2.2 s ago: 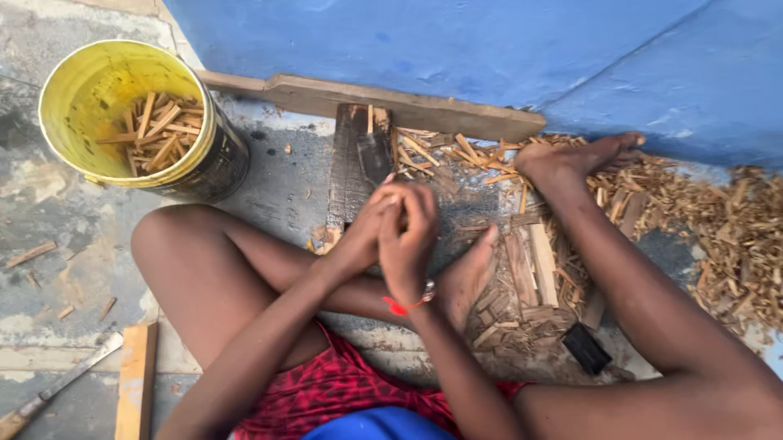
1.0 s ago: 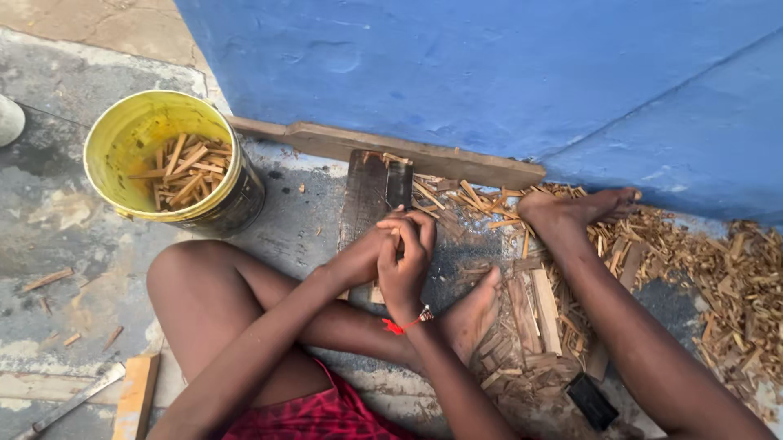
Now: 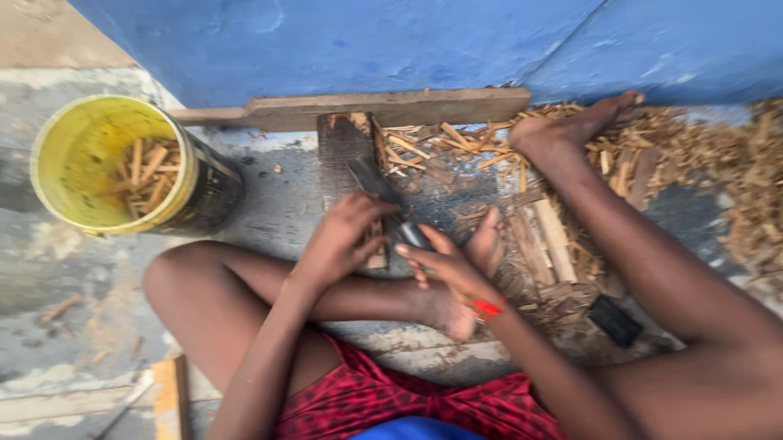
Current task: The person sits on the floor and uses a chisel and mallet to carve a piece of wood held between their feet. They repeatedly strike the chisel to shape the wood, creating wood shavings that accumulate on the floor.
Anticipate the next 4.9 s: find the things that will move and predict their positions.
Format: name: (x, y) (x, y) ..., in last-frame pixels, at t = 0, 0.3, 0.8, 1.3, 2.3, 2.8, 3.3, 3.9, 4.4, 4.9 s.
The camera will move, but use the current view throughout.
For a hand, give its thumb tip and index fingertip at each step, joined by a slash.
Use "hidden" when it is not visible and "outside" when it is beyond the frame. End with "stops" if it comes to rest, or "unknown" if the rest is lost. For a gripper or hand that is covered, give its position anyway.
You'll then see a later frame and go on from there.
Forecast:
wide chisel with grey handle: (391, 210) (484, 248) (594, 228) (552, 227) (466, 205) (456, 225) (415, 239) (383, 220) stops
small thin wood strip: hidden hidden hidden (446, 135) (392, 140) (360, 143) stops
left hand: (382, 241)/(393, 208) (348, 180)/(354, 169) (408, 152)/(411, 145) (422, 143)/(424, 123) (344, 141)/(347, 95) (345, 182)/(338, 140) (367, 173)/(350, 132) (357, 178)/(331, 125) (366, 209)/(379, 174) (369, 204)/(379, 174)
right hand: (402, 251)/(401, 237) (510, 274)/(495, 272) (577, 276)/(575, 260) (544, 275)/(546, 258) (450, 243)/(457, 231) (449, 263)/(452, 250) (415, 277)/(417, 261) (381, 252)/(383, 246) (374, 256)/(379, 245) (373, 254)/(377, 246)

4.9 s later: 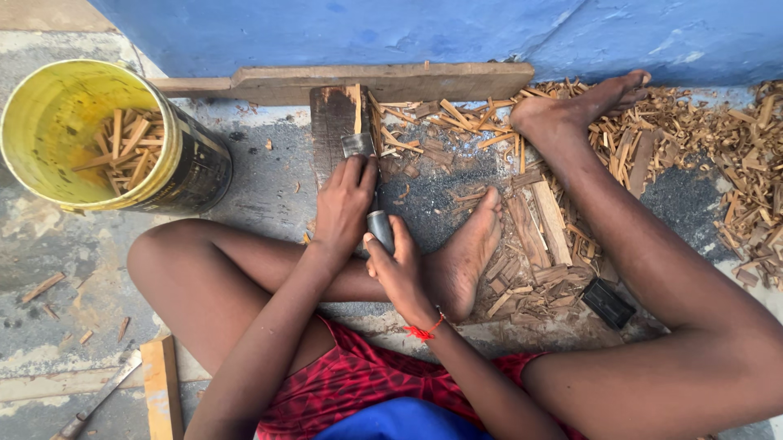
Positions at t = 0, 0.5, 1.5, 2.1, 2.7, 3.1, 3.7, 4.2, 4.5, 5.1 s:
wide chisel with grey handle: (372, 198) (373, 207) (457, 176) (598, 176) (564, 185) (566, 193) (551, 198) (548, 203) (516, 201) (641, 259)
notched wooden block: (340, 153) (340, 153) (364, 196) (397, 230) (394, 215) (386, 235) (365, 221) (351, 204) (353, 210) (348, 244)
long wooden plank with narrow handle: (355, 82) (355, 82) (355, 82) (355, 82) (355, 82) (381, 141) (373, 195) stops
left hand: (361, 187)/(371, 155) (347, 183)/(360, 164) (395, 197)/(357, 137) (359, 199)/(374, 196) (342, 178)/(361, 157) (276, 151)/(271, 139) (360, 233)/(369, 170) (356, 243)/(327, 159) (338, 244)/(329, 171) (336, 263)/(334, 193)
right hand: (366, 238)/(371, 230) (371, 241)/(375, 234) (448, 221)/(449, 215) (574, 219)/(574, 206) (549, 229)/(545, 216) (556, 236)/(546, 221) (538, 242)/(528, 226) (534, 248)/(527, 231) (503, 254)/(510, 237) (628, 339)/(653, 309)

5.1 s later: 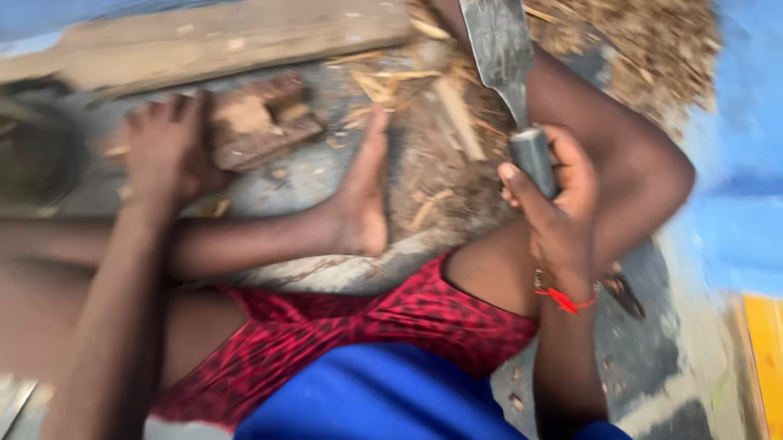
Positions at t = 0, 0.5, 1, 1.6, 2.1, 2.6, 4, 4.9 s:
wide chisel with grey handle: (516, 98) outside (699, 220) (610, 218) hidden hidden hidden hidden
notched wooden block: (226, 128) hidden hidden hidden outside hidden outside outside
wooden mallet: (618, 287) (618, 287) (618, 287) (584, 243) hidden hidden (279, 280) (252, 285)
left hand: (229, 171)/(204, 85) (453, 85)/(432, 89) (495, 88)/(460, 83) (509, 143)/(491, 131) (217, 212)/(216, 191) (172, 277)/(175, 265) outside outside
right hand: (507, 166)/(526, 137) (781, 259)/outside (662, 246)/(669, 248) (583, 281)/(602, 243) (469, 220)/(464, 169) (74, 248)/(105, 172) outside outside

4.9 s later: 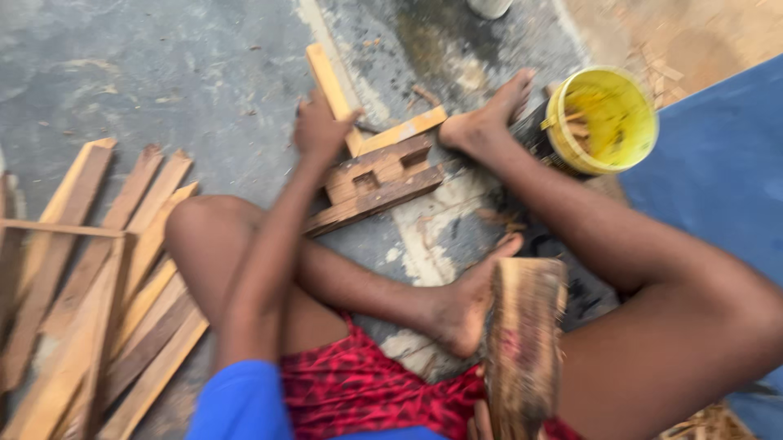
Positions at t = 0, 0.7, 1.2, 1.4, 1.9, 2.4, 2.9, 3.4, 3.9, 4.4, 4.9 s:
notched wooden block: (377, 183) (377, 183) (377, 183) (377, 183) (377, 183) (377, 183) (377, 183) (361, 170) (331, 187) stops
wooden mallet: (526, 348) (415, 338) (416, 343) (419, 343) (401, 334) (405, 337) (401, 338) (401, 330) (401, 328) (407, 330) (420, 330)
narrow chisel with wooden handle and blue collar: (334, 133) (334, 133) (335, 129) (340, 131) (252, 98) (306, 131) (367, 146) (300, 173) (442, 153) (456, 82) (376, 124)
L-shaped pale wooden frame piece: (355, 132) (162, 65) (164, 77) stops
yellow and black bucket of wood pieces: (591, 122) (591, 122) (591, 122) (591, 122) (591, 122) (591, 122) (591, 122) (591, 122) (562, 131) (524, 59) (551, 61)
left hand: (361, 112)/(317, 92) (121, 61)/(105, 67) (318, 140)/(308, 106) (326, 138)/(316, 126) (275, 51)/(242, 64) (320, 100)/(310, 90) (384, 153)/(371, 135) (374, 204)/(361, 129) (507, 172)/(540, 131) (517, 68)/(520, 57) (417, 147)/(404, 129)
right hand: (527, 75)/(527, 93) (533, 68)/(530, 90) (532, 78)/(531, 99) (529, 80)/(535, 100) (416, 369)/(425, 309) (412, 417)/(428, 349) (404, 416)/(416, 346) (404, 405)/(412, 342) (407, 409)/(417, 345) (418, 401)/(418, 343) (432, 403)/(438, 334)

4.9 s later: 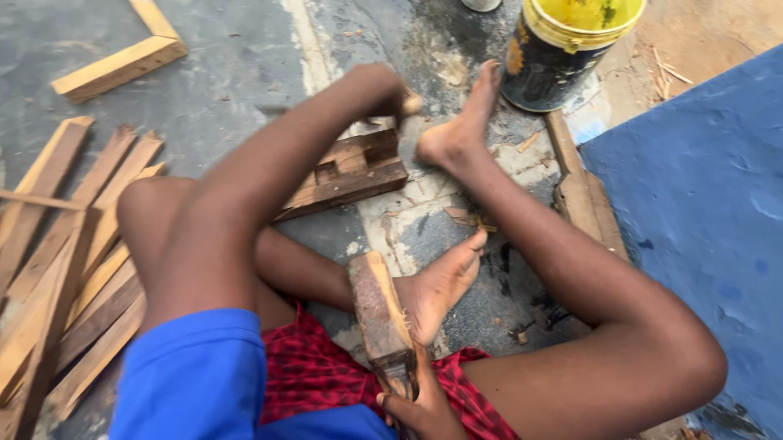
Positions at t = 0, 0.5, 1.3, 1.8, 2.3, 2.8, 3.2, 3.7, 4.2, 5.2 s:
notched wooden block: (340, 175) (335, 183) (331, 188) stops
wooden mallet: (382, 324) (385, 322) (386, 307) (387, 301) (390, 295) (393, 297) (445, 265) (443, 190) (437, 175) (571, 223)
narrow chisel with wooden handle and blue collar: (355, 106) (251, 144) (288, 98) (341, 135) (336, 137) (341, 132) (361, 130) (387, 140) (386, 140) (405, 140)
left hand: (398, 133)/(386, 114) (331, 199)/(302, 176) (338, 85)/(327, 87) (373, 140)/(375, 119) (383, 139)/(372, 125) (390, 131)/(378, 132) (401, 139)/(391, 139) (412, 159)/(414, 157) (412, 158)/(405, 158) (435, 155)/(431, 152)
right hand: (382, 400)/(399, 330) (382, 393)/(394, 335) (368, 378)/(383, 343) (369, 369)/(388, 327) (381, 360)/(376, 344) (381, 366)/(386, 353) (409, 342)/(431, 319) (420, 277)/(435, 260) (417, 270)/(429, 254) (523, 240)/(545, 214)

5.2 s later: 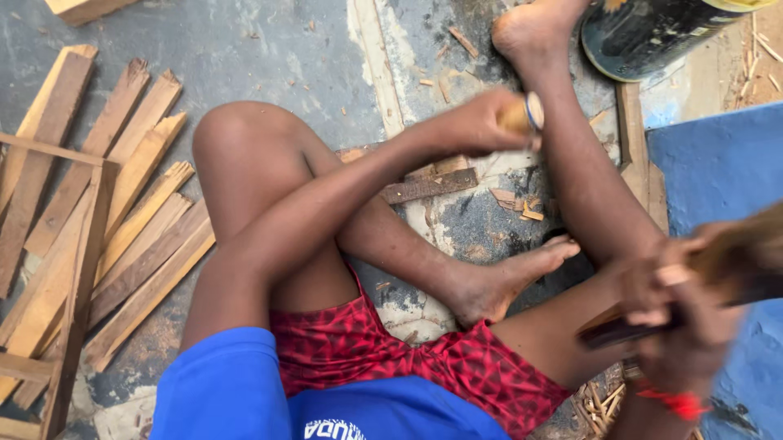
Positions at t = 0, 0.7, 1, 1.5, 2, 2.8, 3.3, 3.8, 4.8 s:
wooden mallet: (728, 263) (483, 253) (492, 247) (482, 241) (477, 243) (477, 237) (480, 237) (484, 234) (713, 265)
narrow chisel with wooden handle and blue collar: (504, 122) (391, 98) (388, 100) (363, 52) (272, 36) (426, 91) (447, 106) (500, 121) (497, 127)
left hand: (540, 146)/(532, 140) (394, 9)/(385, 22) (388, 11)/(381, 24) outside outside (474, 59)/(459, 80) (501, 102)/(483, 102) (528, 141)/(520, 132) (519, 151)/(514, 146)
right hand: (661, 271)/(687, 243) (456, 322)/(469, 311) (461, 315)/(470, 316) (461, 303)/(463, 301) (453, 306)/(462, 300) (454, 300)/(463, 295) (456, 298)/(466, 289) (465, 297)/(474, 287) (651, 297)/(662, 292)

